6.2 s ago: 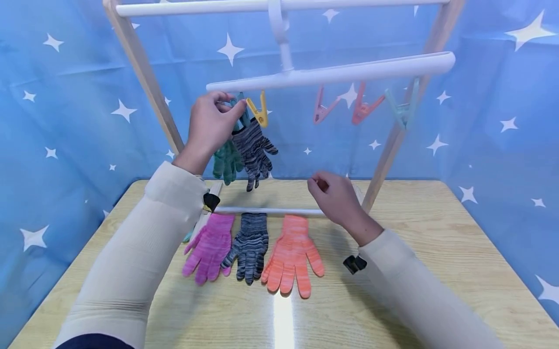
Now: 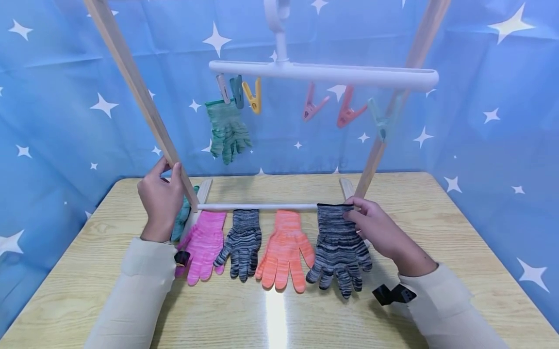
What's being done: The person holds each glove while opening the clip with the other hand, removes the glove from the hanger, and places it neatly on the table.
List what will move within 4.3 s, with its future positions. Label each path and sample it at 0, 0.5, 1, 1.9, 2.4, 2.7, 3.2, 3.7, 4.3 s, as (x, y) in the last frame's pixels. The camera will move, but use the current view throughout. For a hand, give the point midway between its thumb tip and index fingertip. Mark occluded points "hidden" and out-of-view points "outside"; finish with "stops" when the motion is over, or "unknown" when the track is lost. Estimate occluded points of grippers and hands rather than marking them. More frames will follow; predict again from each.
right hand: (349, 212) (346, 217) (350, 220) (352, 219) (353, 220) (354, 223) (354, 222) (354, 217) (357, 210)

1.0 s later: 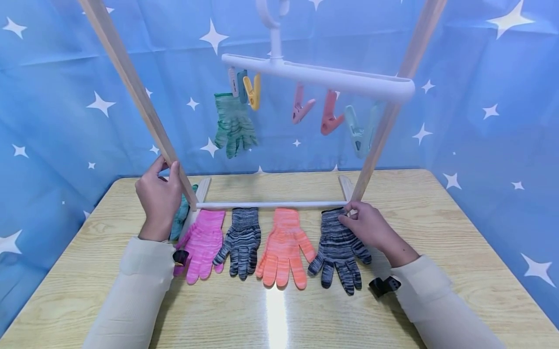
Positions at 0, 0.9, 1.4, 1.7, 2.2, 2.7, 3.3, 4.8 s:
right hand: (349, 218) (351, 216) (353, 217) (353, 220) (353, 219) (353, 215) (356, 207) (333, 197)

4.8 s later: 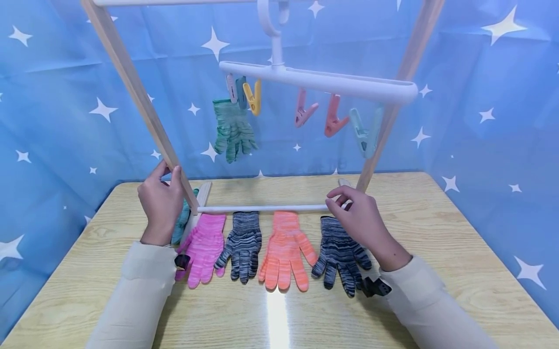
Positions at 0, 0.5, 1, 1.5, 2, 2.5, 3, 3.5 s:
right hand: (334, 200) (323, 190) (310, 178) (289, 159) (269, 142) (261, 125) (253, 117) (249, 118)

